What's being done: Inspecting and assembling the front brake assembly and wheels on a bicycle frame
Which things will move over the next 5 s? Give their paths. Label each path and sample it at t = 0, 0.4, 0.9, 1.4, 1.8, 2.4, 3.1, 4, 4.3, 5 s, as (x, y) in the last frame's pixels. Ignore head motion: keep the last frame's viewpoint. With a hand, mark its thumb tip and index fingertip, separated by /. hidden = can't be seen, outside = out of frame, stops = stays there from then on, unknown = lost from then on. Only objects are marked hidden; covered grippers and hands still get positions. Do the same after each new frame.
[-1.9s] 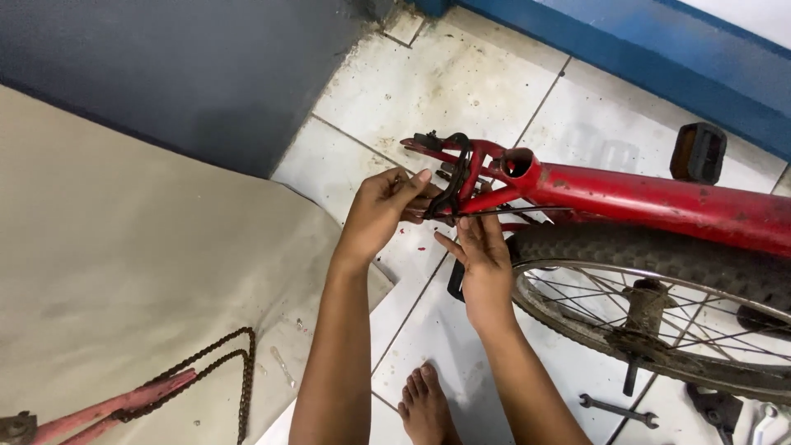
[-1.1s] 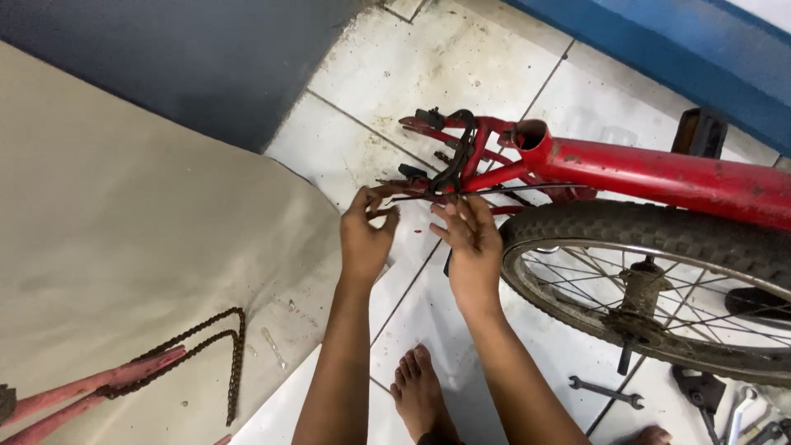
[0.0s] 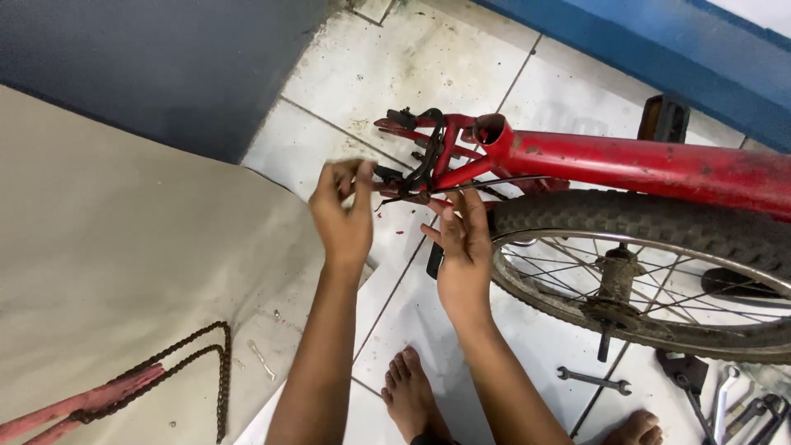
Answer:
black brake caliper: (429, 157) (436, 151) (372, 221) (496, 363) (575, 429) outside outside outside outside outside
left hand: (365, 161)/(353, 189) (449, 154)/(428, 155) (381, 206)/(353, 218) (490, 373)/(473, 355) (540, 432)/(539, 412) outside outside (780, 444)/(766, 435) (761, 440)/(760, 424) outside
right hand: (451, 213)/(461, 185) (440, 211)/(460, 178) (440, 246)/(446, 211) (493, 364)/(475, 320) (551, 426)/(525, 400) outside/(660, 399) outside outside outside/(779, 426) outside/(737, 436)

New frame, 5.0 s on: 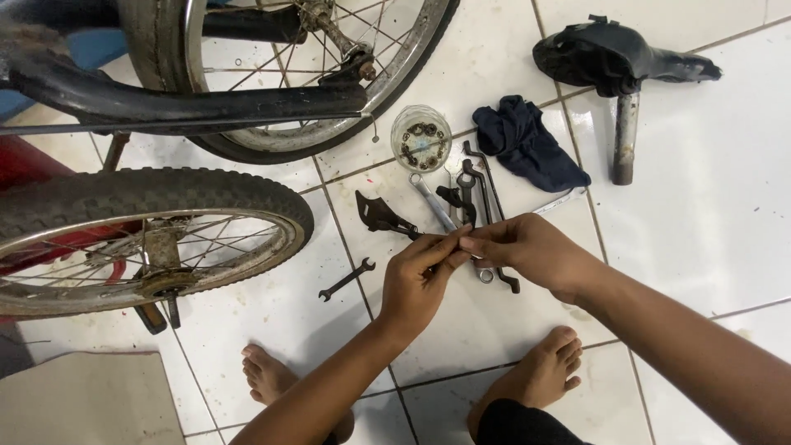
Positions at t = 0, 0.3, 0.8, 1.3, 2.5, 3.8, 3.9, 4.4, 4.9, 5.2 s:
black brake caliper: (460, 220) (449, 229) (457, 224) (454, 224) (456, 216) (428, 225) stops
left hand: (466, 252)/(467, 226) (444, 234)/(422, 194) (456, 216)/(437, 197) (453, 219)/(437, 204) (460, 215)/(435, 196) (428, 227)/(409, 214) stops
right hand: (463, 245)/(464, 239) (482, 230)/(475, 217) (494, 224)/(487, 208) (493, 224)/(487, 212) (499, 216)/(491, 202) (467, 225)/(458, 220) (468, 228)/(462, 220) (472, 220)/(466, 217) stops

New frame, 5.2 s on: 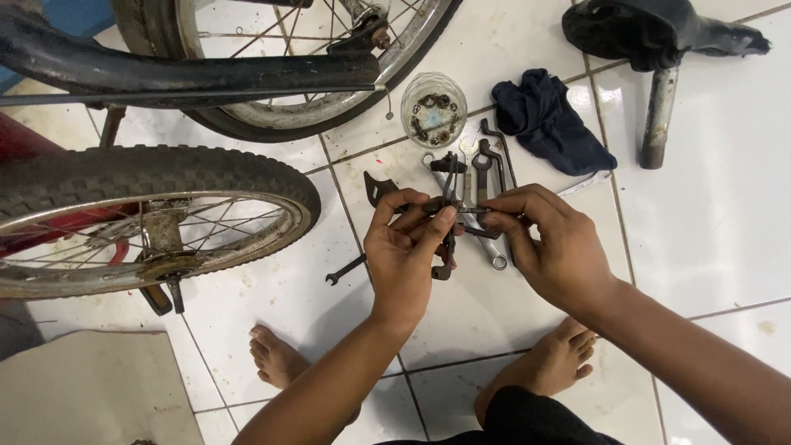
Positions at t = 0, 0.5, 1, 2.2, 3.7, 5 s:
left hand: (449, 214)/(427, 202) (465, 220)/(442, 208) (463, 219)/(442, 207) (456, 213)/(435, 201) (461, 206)/(440, 196) (451, 217)/(428, 199)
right hand: (496, 207)/(493, 208) (495, 200)/(501, 253) (493, 200)/(503, 258) (492, 222)/(481, 205) (517, 199)/(494, 181) (517, 217)/(515, 199)

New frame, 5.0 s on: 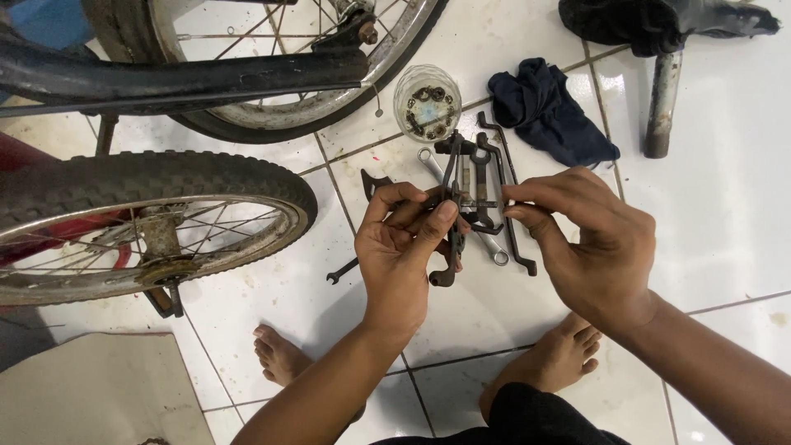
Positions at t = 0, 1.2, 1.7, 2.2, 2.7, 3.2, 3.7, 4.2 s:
left hand: (445, 217)/(422, 198) (453, 219)/(427, 205) (452, 224)/(424, 207) (457, 223)/(432, 205) (457, 225)/(431, 207) (455, 222)/(428, 201) (462, 222)/(436, 204) (472, 215)/(444, 210)
right hand: (514, 214)/(511, 196) (504, 219)/(499, 199) (507, 218)/(505, 201) (504, 225)/(503, 206) (504, 222)/(498, 205) (504, 222)/(502, 202) (508, 225)/(506, 205) (517, 193)/(508, 232)

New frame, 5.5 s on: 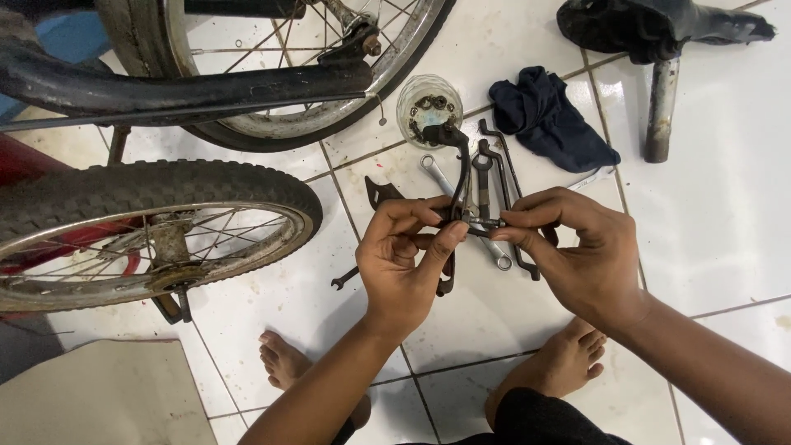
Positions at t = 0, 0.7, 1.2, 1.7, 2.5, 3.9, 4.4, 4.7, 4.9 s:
black brake caliper: (457, 216) (475, 211) (450, 204) (457, 208) (450, 208) (442, 203) stops
small metal nut: (499, 224) (500, 216) (501, 211) (504, 216) (499, 219) (492, 208) stops
left hand: (461, 227)/(435, 224) (480, 237)/(453, 227) (455, 217)/(426, 211) (456, 215)/(429, 208) (449, 217)/(422, 212) (443, 224)/(417, 216) (446, 227)/(423, 223) stops
right hand: (498, 227)/(509, 223) (510, 220)/(495, 249) (507, 221)/(506, 205) (497, 232)/(510, 205) (490, 232)/(506, 212) (495, 222)/(487, 202) stops

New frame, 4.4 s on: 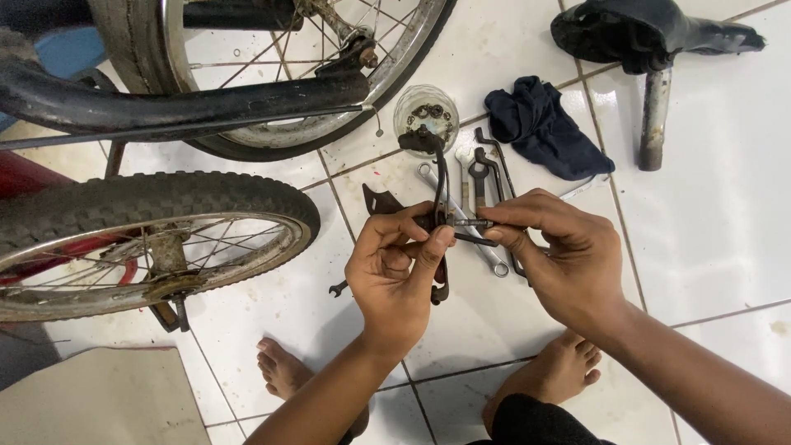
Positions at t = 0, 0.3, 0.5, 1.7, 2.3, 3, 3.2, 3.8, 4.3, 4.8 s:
right hand: (492, 237)/(483, 218) (491, 240)/(482, 220) (491, 239)/(482, 220) (507, 227)/(486, 211) (500, 244)/(473, 226) (496, 247)/(460, 211) (488, 241)/(469, 226) (472, 265)/(474, 228) (483, 211)/(490, 271) (472, 186)/(523, 249)

